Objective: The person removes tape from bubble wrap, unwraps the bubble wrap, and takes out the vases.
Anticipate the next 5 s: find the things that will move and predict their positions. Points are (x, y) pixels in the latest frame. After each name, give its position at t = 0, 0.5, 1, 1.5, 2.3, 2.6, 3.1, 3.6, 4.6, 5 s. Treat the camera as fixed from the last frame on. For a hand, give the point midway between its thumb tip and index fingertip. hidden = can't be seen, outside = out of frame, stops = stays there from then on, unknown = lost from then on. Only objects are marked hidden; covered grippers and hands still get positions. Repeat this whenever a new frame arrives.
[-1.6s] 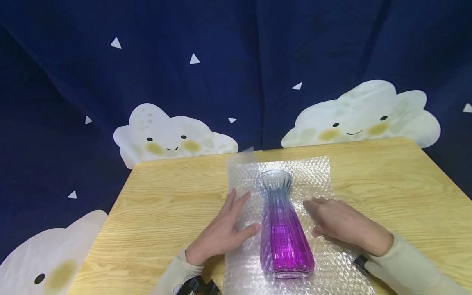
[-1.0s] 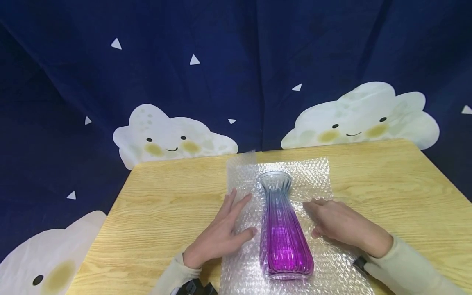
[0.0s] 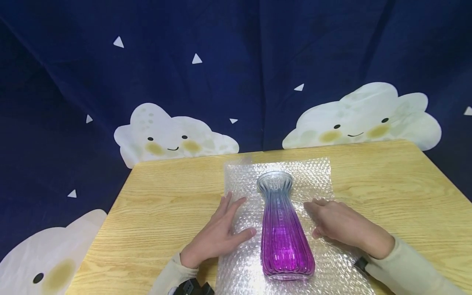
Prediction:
left hand: (252, 213) (250, 213) (246, 210) (241, 208) (236, 206) (234, 205) (234, 205) (231, 205) (223, 208) (221, 209)

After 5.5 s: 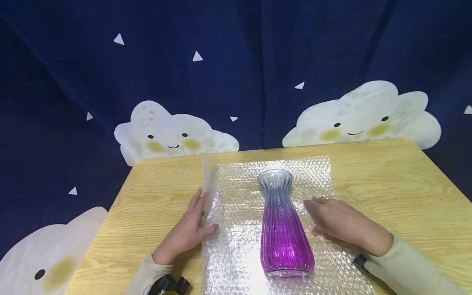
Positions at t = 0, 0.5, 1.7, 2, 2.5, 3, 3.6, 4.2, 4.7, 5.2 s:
clear bubble wrap sheet: (272, 225) (271, 225) (269, 226) (268, 226) (267, 227) (266, 227) (265, 227) stops
left hand: (215, 208) (209, 206) (211, 208) (207, 209) (200, 209) (195, 208) (190, 211) (184, 214) (180, 216) (179, 217)

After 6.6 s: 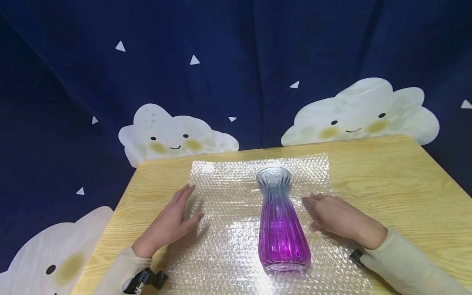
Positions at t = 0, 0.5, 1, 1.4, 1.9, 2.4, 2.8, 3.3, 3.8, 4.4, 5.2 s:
left hand: (201, 198) (212, 196) (222, 196) unknown

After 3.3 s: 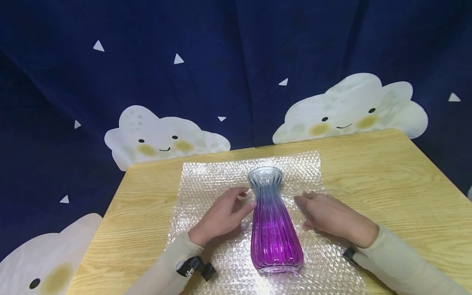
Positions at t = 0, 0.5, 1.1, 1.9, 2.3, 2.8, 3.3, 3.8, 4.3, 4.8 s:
left hand: (254, 195) (258, 194) (260, 193) (262, 190) (264, 191) (268, 191) (269, 190) (271, 194) (270, 192) (274, 195)

